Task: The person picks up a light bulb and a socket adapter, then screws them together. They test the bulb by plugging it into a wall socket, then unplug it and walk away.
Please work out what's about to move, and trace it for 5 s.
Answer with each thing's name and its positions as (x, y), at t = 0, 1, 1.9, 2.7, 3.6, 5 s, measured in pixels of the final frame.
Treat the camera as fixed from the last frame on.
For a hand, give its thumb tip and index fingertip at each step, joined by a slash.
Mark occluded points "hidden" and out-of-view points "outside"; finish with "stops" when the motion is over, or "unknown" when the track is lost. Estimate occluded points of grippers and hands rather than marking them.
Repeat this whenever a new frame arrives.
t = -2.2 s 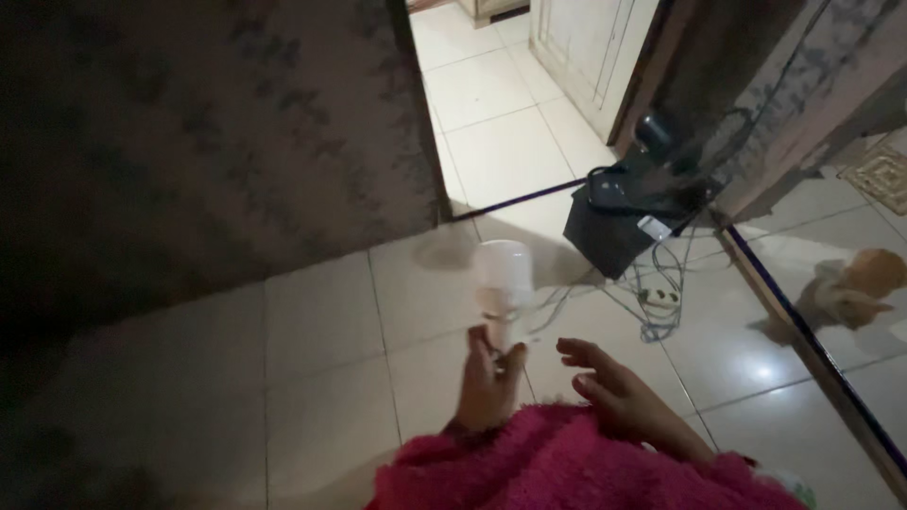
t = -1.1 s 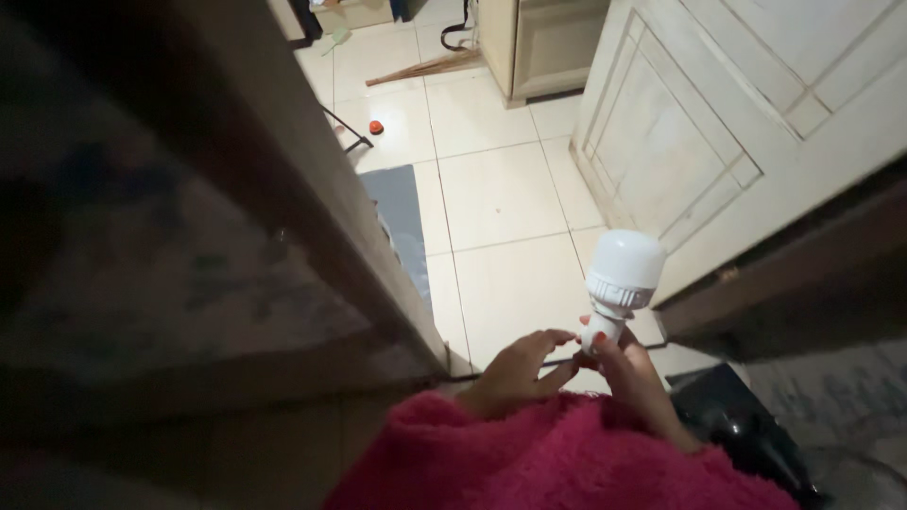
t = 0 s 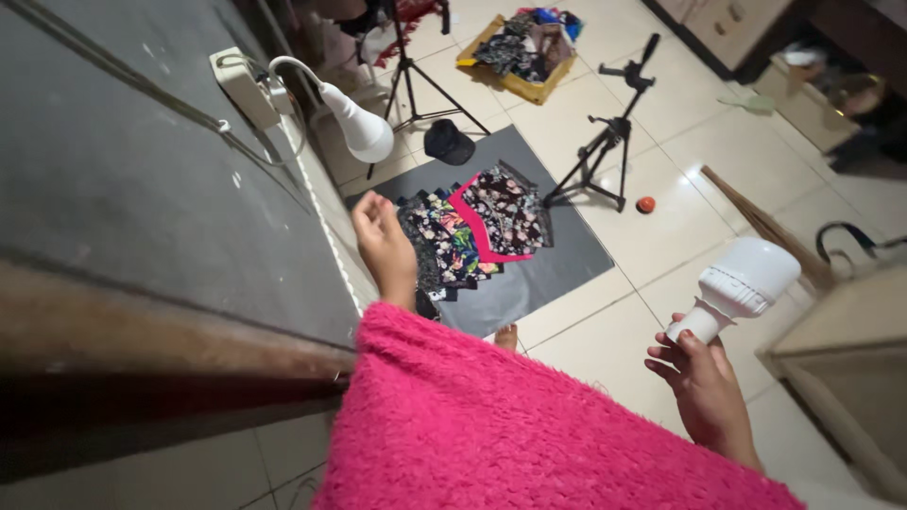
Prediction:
small cylindrical white bulb: (745, 279) (723, 97) outside outside outside outside
short socket adapter with green label: (694, 326) (692, 141) (884, 159) outside outside outside
large round white bulb: (364, 133) (405, 108) outside outside outside outside
gooseneck socket adapter with red switch: (300, 78) (347, 55) outside outside outside outside
left hand: (386, 204)/(379, 195) (338, 52)/(347, 59) (889, 20)/(873, 58) outside outside outside
right hand: (689, 337)/(677, 321) (690, 144)/(676, 148) (894, 156)/(849, 167) outside outside outside

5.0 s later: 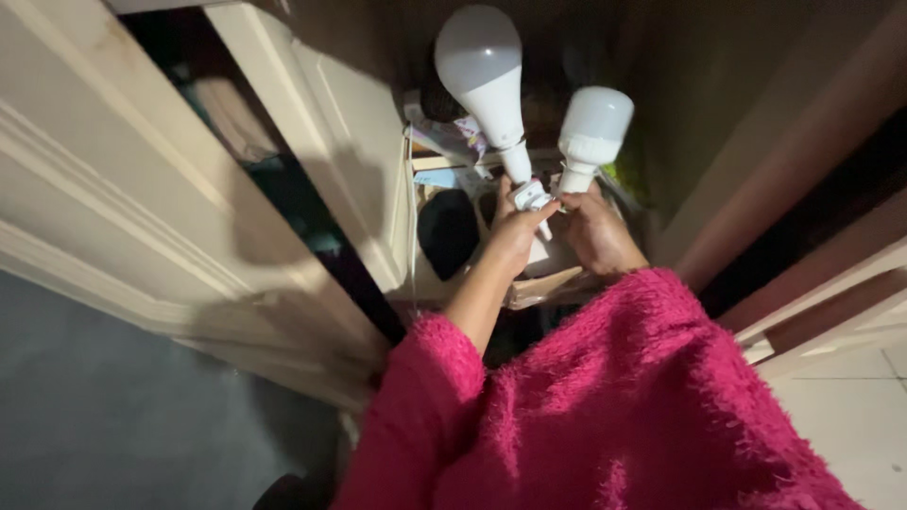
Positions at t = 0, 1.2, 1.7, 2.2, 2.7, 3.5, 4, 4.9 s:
small cylindrical white bulb: (594, 126) (588, 151) (614, 160) (624, 207) (643, 259) (632, 295) (633, 298) (621, 297)
short socket adapter with green label: (574, 180) (562, 201) (581, 209) hidden hidden (566, 231) (557, 232) (530, 242)
large round white bulb: (483, 71) (540, 81) (542, 94) (553, 120) (563, 133) stops
gooseneck socket adapter with red switch: (524, 181) (530, 202) (531, 200) (543, 199) (585, 217) stops
left hand: (557, 203)/(532, 170) (539, 234)/(514, 179) (547, 231)/(521, 190) (569, 227)/(514, 179) (657, 318)/(630, 211) (639, 345)/(618, 251) (629, 346)/(623, 260) (619, 340)/(608, 263)
right hand: (566, 198)/(560, 177) (553, 206)/(551, 182) (561, 206)/(567, 189) (583, 254)/(596, 233) (590, 323)/(591, 297) (687, 316)/(697, 267) (686, 312)/(696, 274) (659, 323)/(670, 267)

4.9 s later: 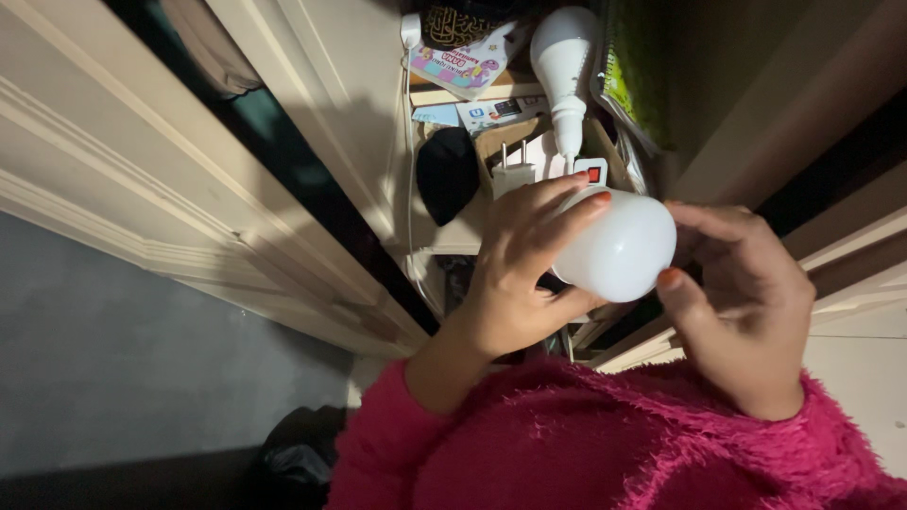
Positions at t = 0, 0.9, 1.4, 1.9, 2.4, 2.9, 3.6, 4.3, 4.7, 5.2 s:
small cylindrical white bulb: (614, 245) (616, 242) (603, 234) (605, 240) (608, 236) (528, 190) (521, 208) (501, 205) (495, 210) (473, 209)
short socket adapter with green label: (514, 180) (498, 177) (541, 252) (581, 321) (591, 324) (594, 258) (606, 253) (577, 245) (566, 240) (548, 235)
left hand: (611, 293)/(600, 205) (615, 268)/(616, 222) (618, 292)/(582, 186) (583, 260)/(602, 201) (576, 241)/(609, 197) (480, 199)/(553, 172) (501, 214)/(496, 175) (490, 212)/(473, 178) (471, 201)/(496, 184) (452, 203)/(473, 184)
right hand: (655, 275)/(673, 211) (641, 292)/(682, 205) (647, 279)/(664, 206) (663, 246)/(670, 204) (646, 256)/(668, 209) (644, 259)/(615, 225) (596, 278)/(639, 221) (605, 274)/(595, 225) (566, 269)/(592, 221) (566, 264)/(565, 222)

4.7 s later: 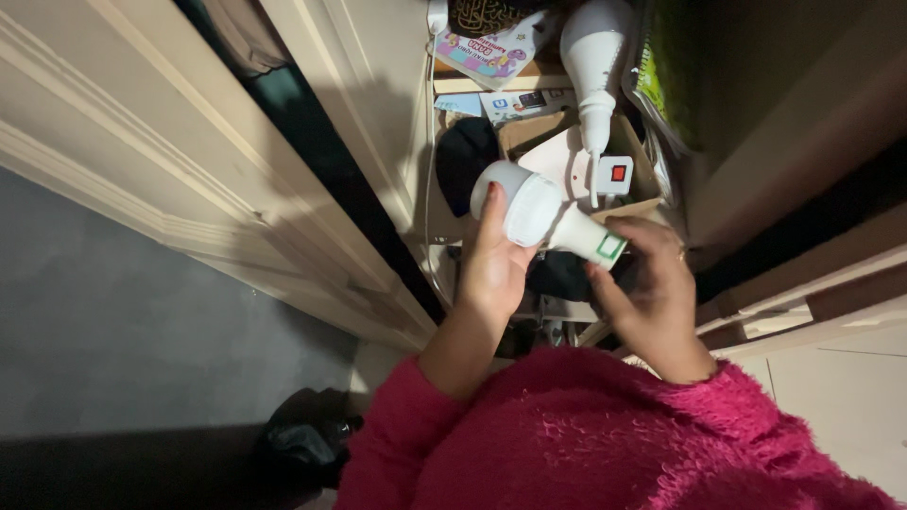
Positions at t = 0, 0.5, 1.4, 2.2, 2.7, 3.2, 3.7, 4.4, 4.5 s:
small cylindrical white bulb: (516, 203) (492, 201) (467, 190) (497, 159) (456, 166) (455, 172) (453, 169) (442, 161) (437, 153)
short socket adapter with green label: (590, 238) (567, 231) (525, 211) (565, 182) (561, 178) (531, 187) stops
large round white bulb: (597, 45) (597, 45) (597, 45) (597, 45) (597, 45) (595, 44) (594, 34) (582, 19) (582, 28)
gooseneck socket adapter with red switch: (602, 150) (602, 150) (602, 150) (602, 150) (602, 150) (596, 132) (598, 129) (592, 176) (591, 188)
left hand: (492, 192)/(518, 176) (474, 193)/(494, 175) (457, 186)/(453, 176) (484, 150)/(476, 141) (438, 165)/(435, 157) (479, 185)/(430, 169) (484, 201)/(434, 164) (471, 193)/(436, 159) (483, 190)/(461, 154)
right hand: (587, 268)/(618, 220) (586, 262)/(587, 220) (554, 226)/(539, 193) (577, 207)/(576, 171) (586, 186)/(572, 163) (585, 167)/(609, 128) (585, 146)/(608, 104) (591, 166)/(588, 114) (584, 185)/(593, 125)

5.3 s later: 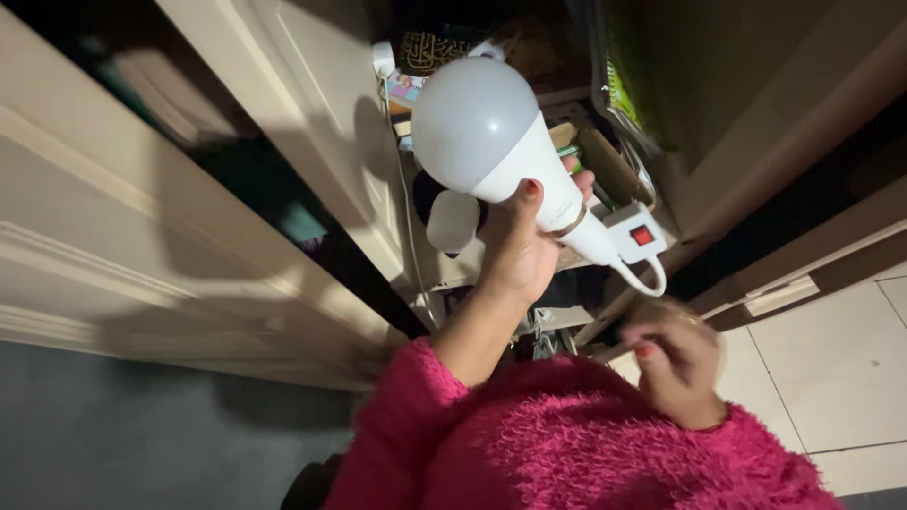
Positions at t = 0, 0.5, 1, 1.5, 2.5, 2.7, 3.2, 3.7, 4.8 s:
large round white bulb: (495, 143) (520, 179) (511, 177) (520, 172) (488, 172) (495, 173) (503, 162) (505, 166) (511, 155)
gooseneck socket adapter with red switch: (619, 246) (662, 271) (662, 277) (636, 320) (597, 312) (597, 311) (577, 309) (592, 284) (580, 182)
left hand: (527, 186)/(547, 150) (581, 229)/(589, 191) (562, 231)/(590, 203) (563, 205)/(585, 209) (508, 204)/(553, 194) (514, 201)/(554, 195) (531, 212)/(563, 206) (546, 223)/(562, 187) (547, 215)/(501, 174)
right hand: (640, 344)/(618, 321) (665, 278)/(617, 262) (643, 294)/(622, 260) (580, 291)/(610, 256) (585, 304)/(603, 269) (575, 306)/(608, 269) (606, 276)/(568, 272) (589, 297)/(592, 256) (588, 221)/(583, 181)

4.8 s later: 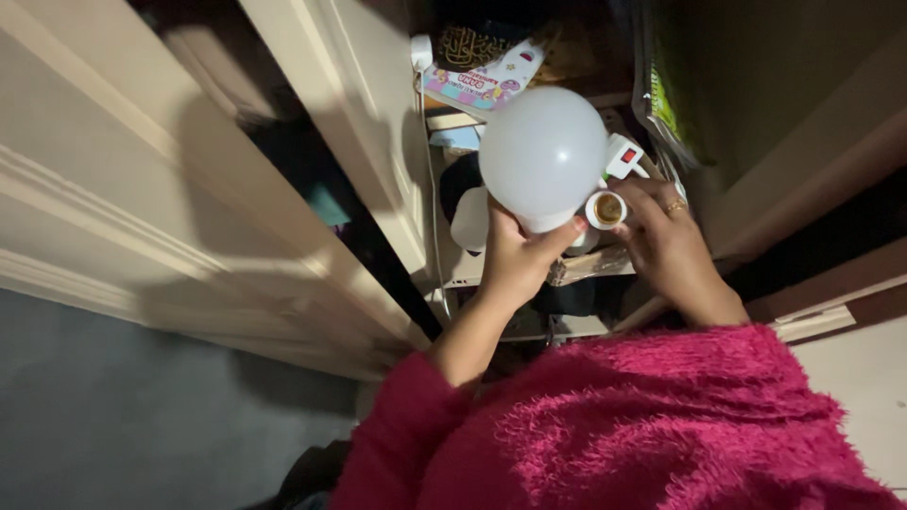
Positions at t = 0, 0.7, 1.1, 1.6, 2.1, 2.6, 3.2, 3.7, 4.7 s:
large round white bulb: (544, 159) (642, 241) (646, 252) (629, 225) (624, 231) (602, 268) (607, 278) (574, 270) (731, 329)
left hand: (579, 222)/(534, 177) (583, 253)/(589, 215) (604, 295)/(582, 212) (589, 269)/(633, 268) (612, 282)/(572, 202) (564, 254)/(574, 190) (627, 281)/(619, 206) (535, 235)/(534, 203) (600, 240)/(575, 178)
right hand: (619, 231)/(617, 190) (652, 267)/(660, 208) (759, 252)/(704, 173) (652, 260)/(717, 174) (642, 287)/(656, 214) (656, 306)/(608, 263) (660, 301)/(615, 276) (609, 358)/(629, 283) (788, 336)/(740, 304)

